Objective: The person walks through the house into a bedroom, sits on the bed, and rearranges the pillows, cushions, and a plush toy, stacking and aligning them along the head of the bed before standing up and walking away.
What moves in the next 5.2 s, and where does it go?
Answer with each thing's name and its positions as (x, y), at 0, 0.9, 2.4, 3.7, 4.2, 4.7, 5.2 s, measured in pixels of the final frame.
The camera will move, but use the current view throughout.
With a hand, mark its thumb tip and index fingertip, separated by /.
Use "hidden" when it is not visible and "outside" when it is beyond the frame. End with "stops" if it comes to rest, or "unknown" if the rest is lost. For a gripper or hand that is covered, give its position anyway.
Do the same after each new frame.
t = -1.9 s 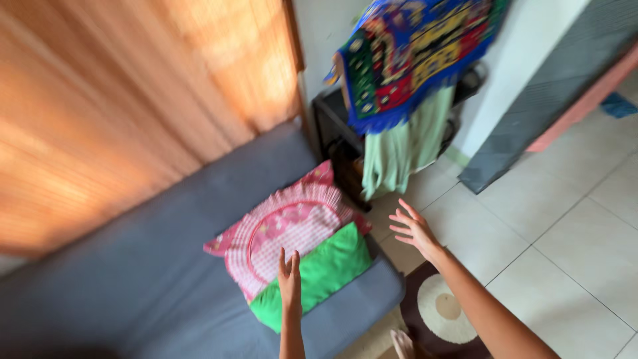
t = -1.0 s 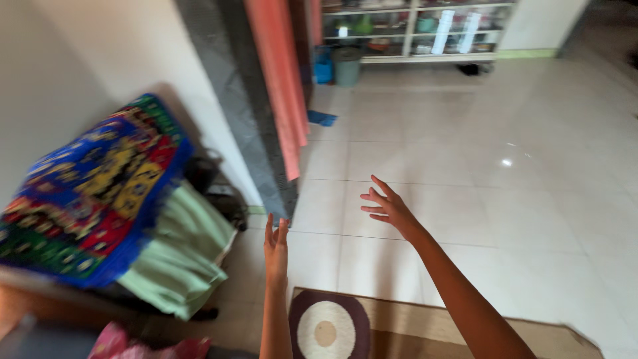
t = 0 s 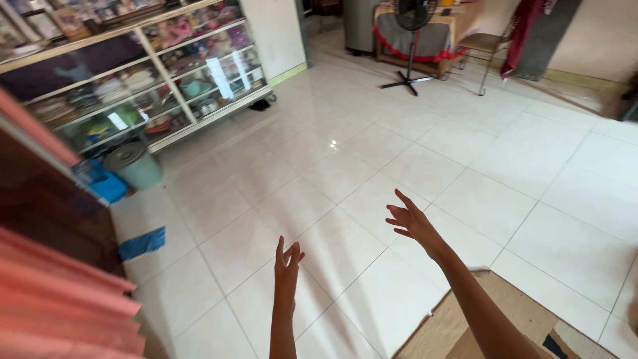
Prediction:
left hand: (297, 245)/(281, 237) (327, 114)/(317, 119) (331, 33)/(329, 37) outside/(331, 4) outside outside outside
right hand: (395, 210)/(398, 192) (386, 98)/(391, 95) (367, 20)/(370, 23) outside outside outside outside

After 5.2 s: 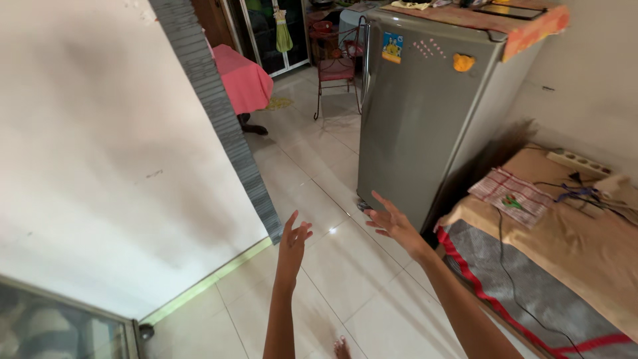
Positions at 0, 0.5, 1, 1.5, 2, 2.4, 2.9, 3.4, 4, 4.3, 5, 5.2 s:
left hand: (304, 224)/(296, 213) (300, 142)/(295, 140) (293, 90)/(285, 93) (272, 75)/(265, 78) (246, 74)/(243, 77) (217, 68)/(210, 72) (184, 66)/(176, 73) (142, 74)/(134, 81) (98, 77)/(88, 82) (77, 77)/(70, 84) (44, 83)/(41, 87) (49, 82)/(47, 84)
right hand: (374, 212)/(376, 194) (349, 125)/(352, 121) (331, 80)/(331, 78) (302, 63)/(302, 63) (269, 53)/(269, 55) (237, 44)/(233, 47) (201, 50)/(196, 52) (154, 56)/(149, 59) (102, 61)/(99, 64) (86, 62)/(84, 65) (55, 60)/(59, 63) (59, 57)/(64, 59)

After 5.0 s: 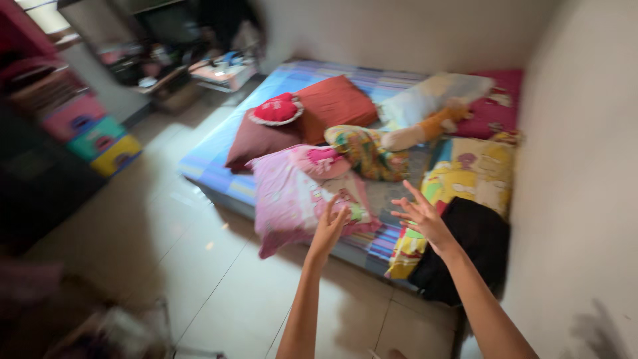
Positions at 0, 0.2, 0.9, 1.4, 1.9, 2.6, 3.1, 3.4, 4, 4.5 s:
left hand: (346, 210)/(340, 195) (362, 184)/(358, 173) (393, 123)/(392, 121) (405, 102)/(404, 104) (424, 97)/(421, 99) (440, 106)/(440, 105) (429, 111)/(428, 111) (423, 103)/(422, 104) (413, 96)/(411, 97) (413, 102)/(409, 104)
right hand: (405, 200)/(406, 182) (419, 175)/(426, 162) (442, 117)/(454, 114) (445, 103)/(456, 105) (459, 97)/(466, 99) (464, 106)/(474, 107) (450, 104)/(461, 108) (445, 99)/(456, 103) (438, 91)/(451, 94) (445, 97)/(460, 102)

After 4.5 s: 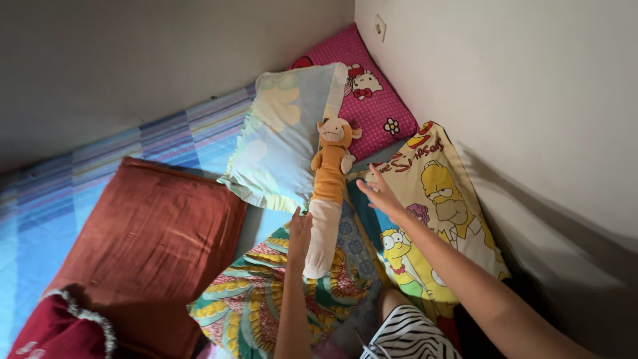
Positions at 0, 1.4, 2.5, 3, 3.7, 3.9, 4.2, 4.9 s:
long orange and cream plush toy: (328, 193) (348, 178) (406, 107) (410, 81) (396, 96) stops
pale blue floral ruffled pillow: (285, 136) (285, 136) (285, 136) (285, 136) (285, 136) (285, 136) (288, 126) (326, 132)
left hand: (310, 213)/(298, 206) (367, 230)/(339, 222) (429, 150)/(415, 145) (431, 133)/(421, 121) (289, 189)/(274, 202) (288, 189)/(291, 196) (288, 179)/(295, 186) (306, 182)/(296, 192)
right hand: (358, 182)/(373, 165) (349, 164)/(354, 159) (406, 123)/(419, 105) (426, 99)/(426, 81) (334, 160)/(339, 160) (312, 183)/(320, 185) (308, 175)/(306, 176) (376, 140)/(377, 143)

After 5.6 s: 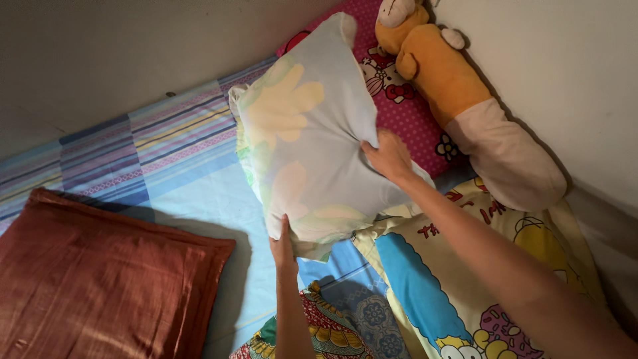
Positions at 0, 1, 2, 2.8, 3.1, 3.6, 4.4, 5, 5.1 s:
pale blue floral ruffled pillow: (314, 145) (330, 111) (332, 139) stops
green, yellow and red batik cushion: (309, 332) (309, 332) (309, 332) (309, 332) outside outside outside (294, 336) (294, 336)
left hand: (284, 216)/(281, 214) (329, 205)/(310, 197) (287, 269)/(260, 255) outside outside outside outside outside outside
right hand: (363, 143)/(371, 142) (384, 153)/(398, 119) (366, 241)/(375, 196) outside outside/(292, 318) outside/(347, 325) (377, 293)/(344, 290) (364, 307)/(370, 289) (343, 297)/(352, 280)

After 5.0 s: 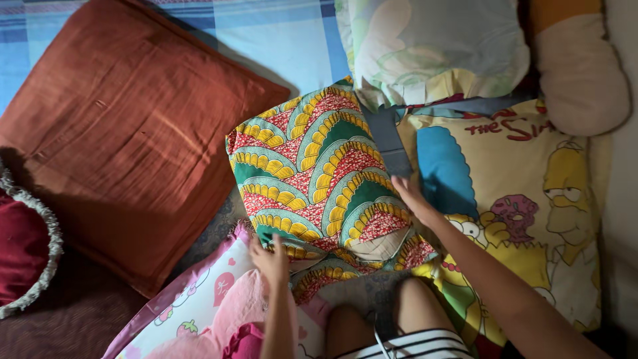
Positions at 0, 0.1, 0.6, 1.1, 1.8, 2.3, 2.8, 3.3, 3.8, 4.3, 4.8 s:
green, yellow and red batik cushion: (321, 189) (321, 189) (320, 178) (425, 68) (315, 174) (350, 147) (463, 111) (465, 115) (464, 135) stops
left hand: (277, 237)/(254, 237) (263, 224)/(242, 224) (289, 196)/(288, 195) (326, 104)/(337, 95) (281, 209)/(270, 214) (300, 191)/(310, 193) (399, 153)/(380, 147) (413, 175)/(399, 182) (403, 184)/(376, 178) (309, 171)/(282, 162) (150, 254)/(137, 248)
right hand: (393, 178)/(397, 175) (380, 164)/(385, 162) (353, 160)/(363, 155) (402, 106)/(429, 65) (368, 143)/(381, 141) (399, 120)/(406, 113) (543, 107)/(575, 90) (542, 120)/(562, 110) (482, 131)/(498, 102) (442, 124)/(455, 80) (260, 180)/(273, 133)

